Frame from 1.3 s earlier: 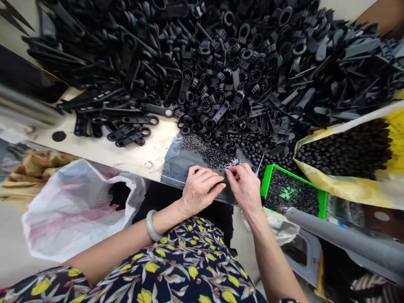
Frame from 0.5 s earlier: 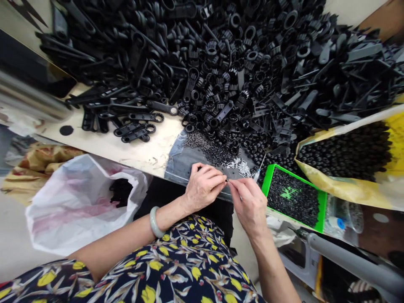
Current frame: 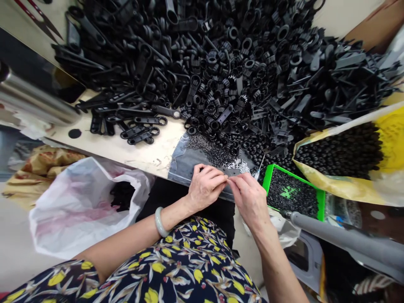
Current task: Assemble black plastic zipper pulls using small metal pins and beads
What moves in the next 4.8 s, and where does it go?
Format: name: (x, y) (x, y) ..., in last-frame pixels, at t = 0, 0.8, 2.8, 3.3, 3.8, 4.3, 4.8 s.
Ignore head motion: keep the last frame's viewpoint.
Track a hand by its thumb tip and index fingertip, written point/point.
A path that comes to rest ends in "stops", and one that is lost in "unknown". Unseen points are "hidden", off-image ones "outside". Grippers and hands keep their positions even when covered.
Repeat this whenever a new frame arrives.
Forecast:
grey electric screwdriver: (350, 240) (334, 210) hidden (387, 254) stops
black plastic ring-ended zipper pull: hidden hidden hidden hidden hidden (166, 116) (195, 152)
left hand: (226, 182)/(227, 180) (227, 181)/(226, 180) (227, 184)/(225, 181) (100, 195)/(103, 186) (158, 121)/(157, 123) (165, 125)/(165, 120) (194, 157)/(200, 146)
right hand: (229, 180)/(228, 181) (275, 186)/(290, 180) unknown

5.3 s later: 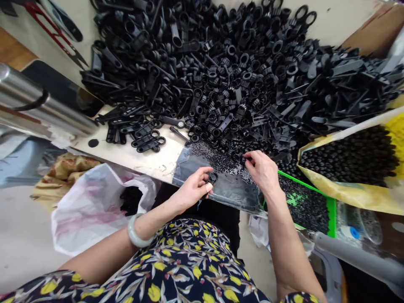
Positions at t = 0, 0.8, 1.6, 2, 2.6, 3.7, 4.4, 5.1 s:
black plastic ring-ended zipper pull: (210, 178) (215, 179) (204, 172) (206, 176) (209, 179) (209, 185) (213, 192) (213, 180)
flat black plastic tab: hidden hidden (219, 181) (208, 182) (209, 185) hidden hidden hidden
left hand: (213, 186)/(214, 172) (216, 186)/(218, 170) (207, 175)/(207, 161) (210, 182)/(208, 169) (213, 184)/(212, 174) (209, 200)/(215, 177) (212, 204)/(217, 185) (197, 186)/(209, 181)
right hand: (248, 160)/(243, 157) (256, 139)/(252, 138) (222, 185)/(222, 180) (210, 189)/(211, 184) (211, 191)/(213, 188) (206, 192)/(204, 183) (208, 197)/(205, 190) (221, 188)/(216, 181)

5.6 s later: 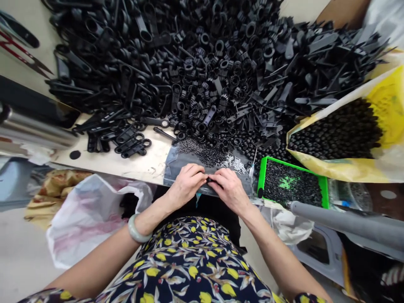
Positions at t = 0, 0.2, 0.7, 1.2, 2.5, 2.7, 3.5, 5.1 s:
left hand: (204, 180)/(207, 180) (205, 179)/(207, 179) (207, 173)/(212, 171) (214, 179)/(215, 175) (213, 179)/(215, 177) (215, 179)/(216, 173) stops
right hand: (209, 183)/(207, 179) (222, 172)/(218, 166) (231, 141)/(230, 142) (228, 156)/(228, 154) (240, 179)/(239, 167) (237, 172)/(234, 171) (230, 174)/(229, 176) (218, 185)/(222, 181)

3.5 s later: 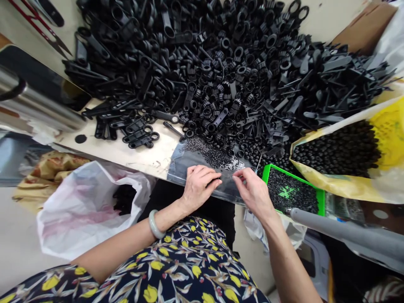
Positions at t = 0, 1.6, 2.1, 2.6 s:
right hand: (234, 177)/(233, 179) (223, 187)/(226, 183) unknown

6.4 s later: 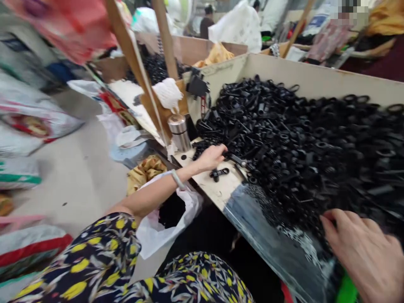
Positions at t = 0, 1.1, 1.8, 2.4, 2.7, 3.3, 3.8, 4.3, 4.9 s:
black plastic ring-ended zipper pull: (225, 155) (238, 193) (245, 198) (260, 219) (261, 221) (262, 223) (261, 221) (263, 220) (262, 239)
left hand: (222, 158)/(227, 154) (246, 196)/(240, 184) (247, 197)/(251, 190) (260, 229)/(266, 207) (264, 230)/(266, 210) (269, 230)/(268, 215) (268, 227)/(266, 211) (271, 216)/(267, 198) (255, 239)/(259, 239)
right hand: (328, 227)/(329, 231) (307, 223)/(305, 216) (306, 227)/(308, 225) (264, 240)/(261, 231) (260, 238)/(266, 232) (264, 239)/(265, 236) (273, 241)/(273, 237) (269, 236)/(264, 220) (269, 251)/(261, 236)

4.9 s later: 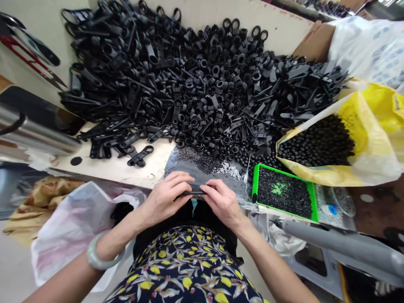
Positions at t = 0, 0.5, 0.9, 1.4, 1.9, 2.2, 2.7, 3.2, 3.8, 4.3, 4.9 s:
black plastic ring-ended zipper pull: (196, 191) (194, 191) (205, 180) hidden hidden hidden (208, 180) (207, 181) stops
left hand: (189, 195)/(193, 193) (191, 196)/(198, 179) (196, 186)/(202, 186) (234, 163)/(237, 163) (247, 154)/(248, 158) (224, 168)/(227, 167) (211, 182)/(214, 167) (212, 183)/(214, 184) (214, 183)/(215, 178) (213, 182)/(213, 176) (211, 182)/(212, 179)
right hand: (204, 195)/(196, 188) (205, 192)/(198, 185) (221, 187)/(215, 179) (254, 158)/(250, 157) (249, 173)/(244, 171) (236, 179)/(234, 179) (234, 179)/(233, 181) (236, 180)/(233, 181) (226, 182)/(222, 181) (222, 183)/(220, 182) (216, 182)/(210, 181)

